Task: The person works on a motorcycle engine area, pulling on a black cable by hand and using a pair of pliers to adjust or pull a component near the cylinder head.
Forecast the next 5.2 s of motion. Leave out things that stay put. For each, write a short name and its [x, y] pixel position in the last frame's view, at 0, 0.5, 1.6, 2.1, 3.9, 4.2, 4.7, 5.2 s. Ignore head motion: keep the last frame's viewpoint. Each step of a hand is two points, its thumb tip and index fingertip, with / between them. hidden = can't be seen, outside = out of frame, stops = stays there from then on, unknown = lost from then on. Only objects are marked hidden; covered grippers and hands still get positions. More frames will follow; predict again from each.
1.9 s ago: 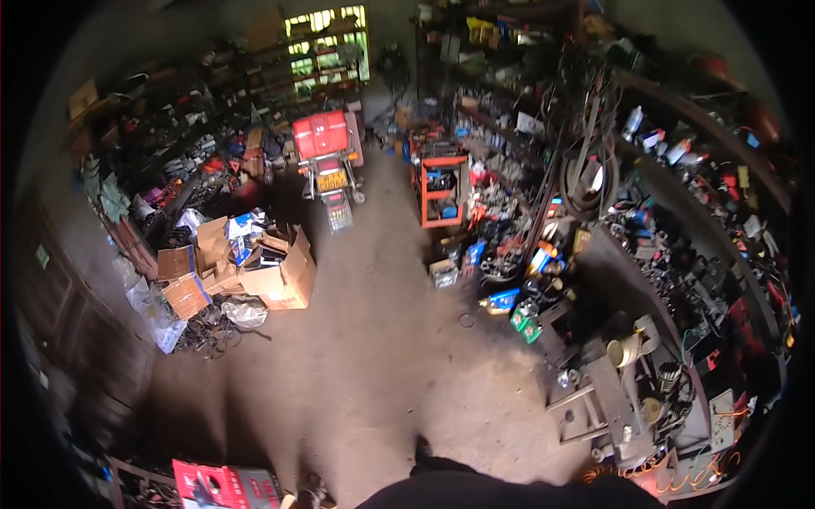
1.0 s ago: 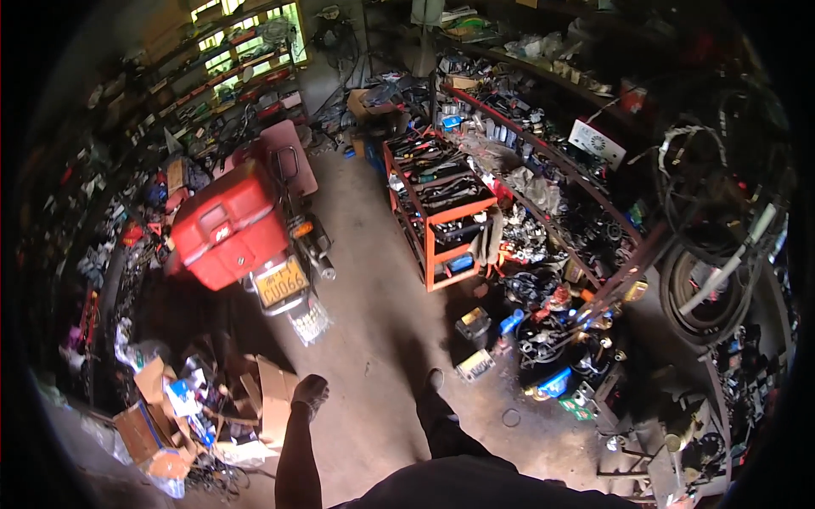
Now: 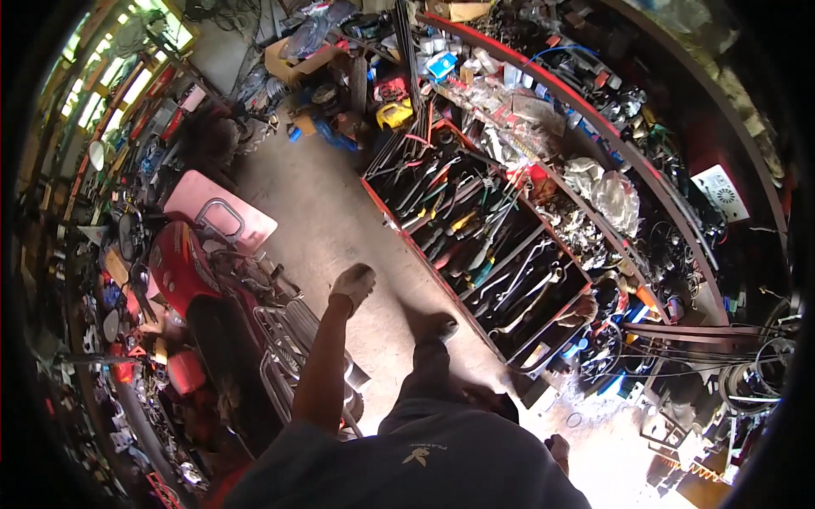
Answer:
left hand: [371, 271]/[373, 277] [394, 210]/[394, 213] [410, 212]/[405, 186] [409, 210]/[393, 195] [478, 266]/[475, 246] [559, 372]/[564, 355] [573, 445]/[573, 432] [603, 497]/[606, 489]
right hand: [554, 435]/[556, 441] [553, 429]/[553, 433] [515, 452]/[514, 450] [505, 454]/[502, 453] [490, 464]/[489, 462] [466, 478]/[458, 475] outside outside

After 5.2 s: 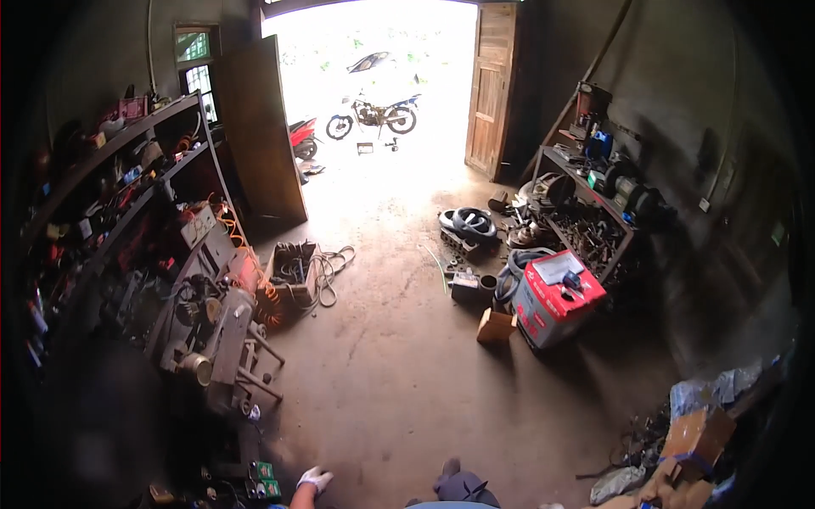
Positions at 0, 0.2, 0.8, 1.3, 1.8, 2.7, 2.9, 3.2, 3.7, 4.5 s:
left hand: [332, 474]/[325, 469] [349, 408]/[345, 407] [358, 329]/[354, 339] [344, 203]/[343, 208] [339, 201]/[337, 208] [340, 142]/[339, 147] [335, 133]/[332, 137] [320, 117]/[315, 117] [311, 121]/[308, 122] [373, 117]/[372, 118]
right hand: [531, 500]/[528, 508] [511, 460]/[509, 469] [496, 278]/[495, 283] [450, 239]/[451, 246] [408, 157]/[408, 161] [393, 131]/[393, 133] [388, 122]/[389, 124] [387, 129]/[388, 131] [392, 117]/[392, 119] [380, 133]/[380, 134]

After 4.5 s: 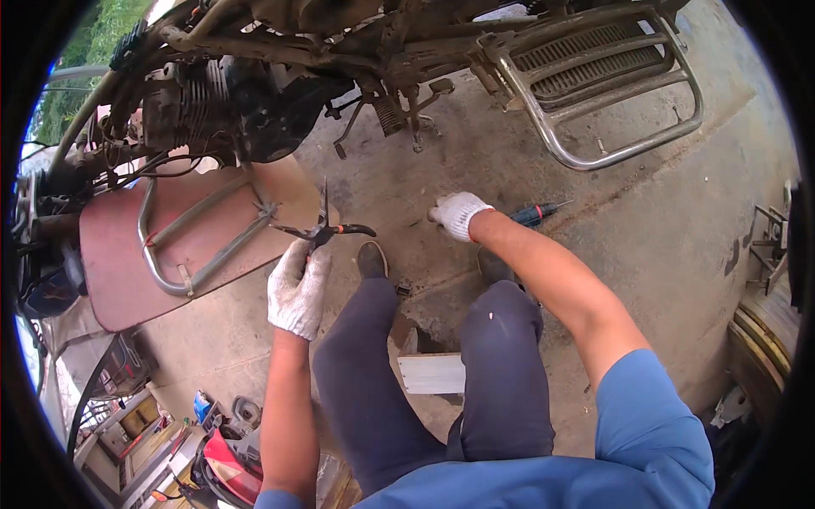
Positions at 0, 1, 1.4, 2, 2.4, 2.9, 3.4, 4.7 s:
black-handled needle-nose pliers: [321, 232] [346, 160] [367, 200] [363, 210] [241, 100] [206, 76] [202, 67] [199, 63]
left hand: [324, 251]/[322, 246] [341, 175]/[335, 158] [360, 220]/[360, 195] [374, 199]/[384, 199] [247, 85]/[265, 94] [242, 50]/[250, 40] [223, 48]/[237, 35] [203, 59]/[230, 39]
right hand: [443, 224]/[440, 219] [534, 355]/[531, 353] [642, 430]/[645, 428] [357, 295]/[367, 209] [262, 147]/[269, 146] [241, 108]/[252, 114] [225, 87]/[243, 86] [231, 87]/[240, 84]

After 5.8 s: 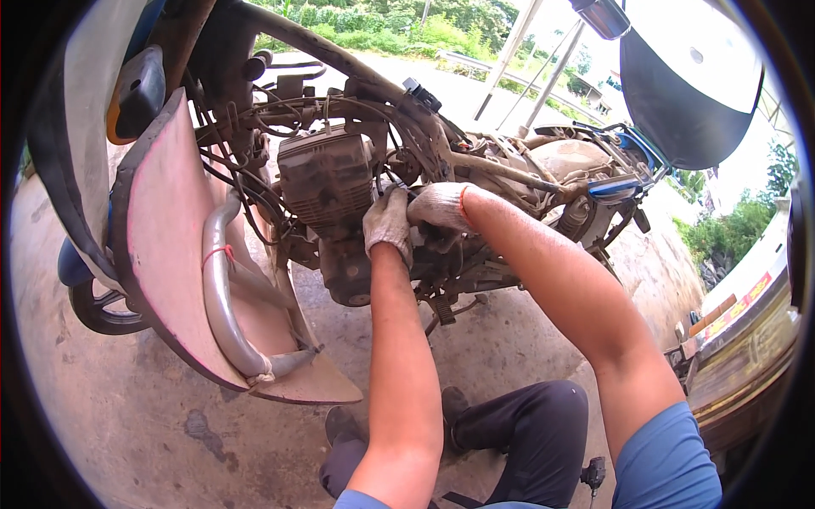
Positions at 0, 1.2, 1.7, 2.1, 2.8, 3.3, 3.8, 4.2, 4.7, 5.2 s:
left hand: [399, 187]/[404, 189] [397, 181]/[404, 185] [390, 182]/[396, 188] [394, 187]/[393, 192] [385, 185]/[394, 193] [394, 183]/[402, 189] [396, 187]/[397, 195] [399, 182]/[406, 190] [370, 183]/[384, 184] [364, 168]/[364, 176]
right hand: [410, 219]/[415, 231] [411, 206]/[417, 218] [396, 211]/[398, 222] [398, 221]/[406, 217] [390, 218]/[395, 230] [398, 219]/[403, 228] [402, 224]/[407, 223] [412, 223]/[418, 210] [378, 207]/[381, 213] [390, 191]/[378, 197]

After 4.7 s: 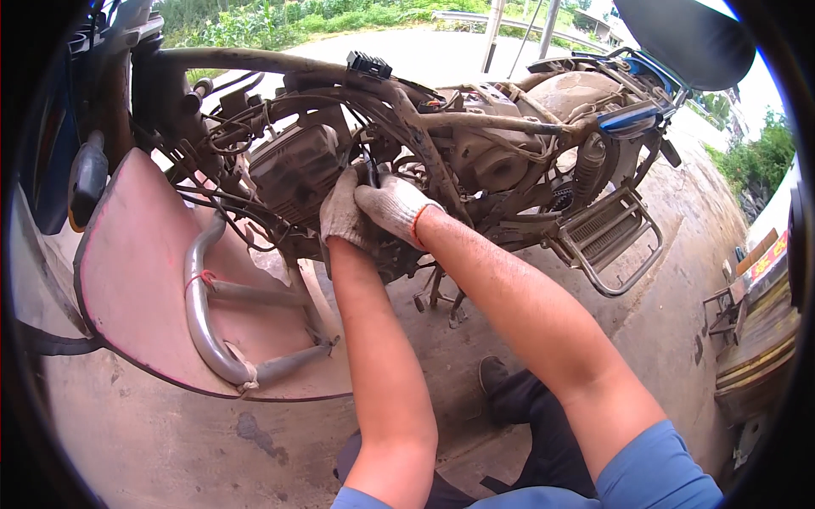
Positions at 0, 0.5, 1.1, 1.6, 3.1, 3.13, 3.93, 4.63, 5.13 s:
black-handled needle-nose pliers: [369, 165] [370, 165] [356, 152] [370, 172] [356, 157] [355, 157] [366, 177] [349, 149] [366, 177]
left hand: [349, 169]/[367, 165] [328, 159]/[336, 165] [345, 148]/[340, 135] [371, 202]/[369, 165] [337, 149]/[316, 130] [336, 146]/[317, 128] [363, 208]/[358, 169] [324, 147]/[302, 121] [349, 213]/[337, 175]
right hand: [359, 192]/[371, 196] [358, 175]/[347, 186] [361, 160]/[357, 146] [365, 187]/[352, 176] [344, 164]/[339, 150] [347, 160]/[342, 146] [368, 183]/[355, 177] [348, 142]/[341, 130] [367, 188]/[355, 179]

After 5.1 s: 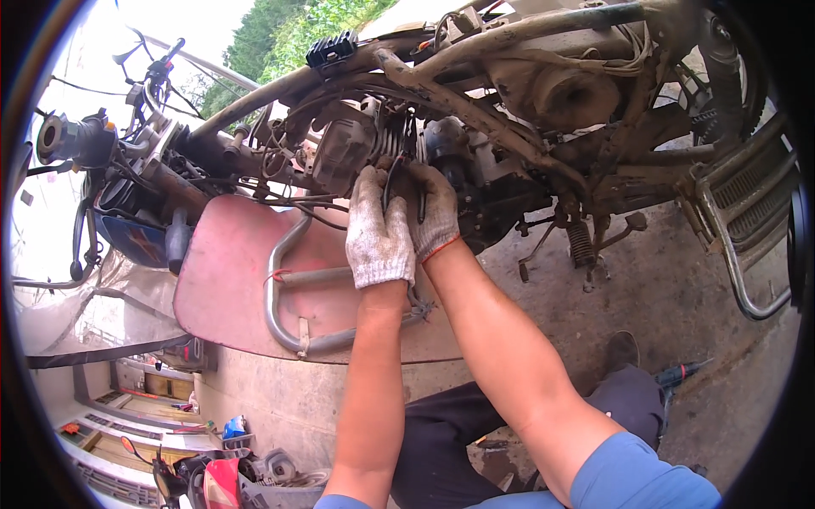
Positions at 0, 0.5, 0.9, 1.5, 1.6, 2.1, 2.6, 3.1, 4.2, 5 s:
black-handled needle-nose pliers: [404, 155] [384, 133] [411, 151] [384, 138] [398, 145] [387, 133] [414, 148] [386, 137] [397, 174] [403, 180]
left hand: [390, 200]/[365, 168] [344, 156]/[326, 132] [409, 206]/[388, 175] [359, 163]/[342, 138] [384, 186]/[364, 159] [349, 165]/[335, 144] [405, 205]/[386, 173] [364, 172]/[349, 149] [362, 201]/[356, 181] [391, 231]/[383, 202]
right hand: [413, 164]/[391, 161] [375, 151]/[376, 149] [418, 171]/[402, 164] [383, 147]/[372, 140] [400, 158]/[389, 152] [380, 143]/[362, 135] [416, 167]/[398, 160] [385, 144]/[375, 141] [374, 190]/[358, 188] [401, 218]/[393, 226]

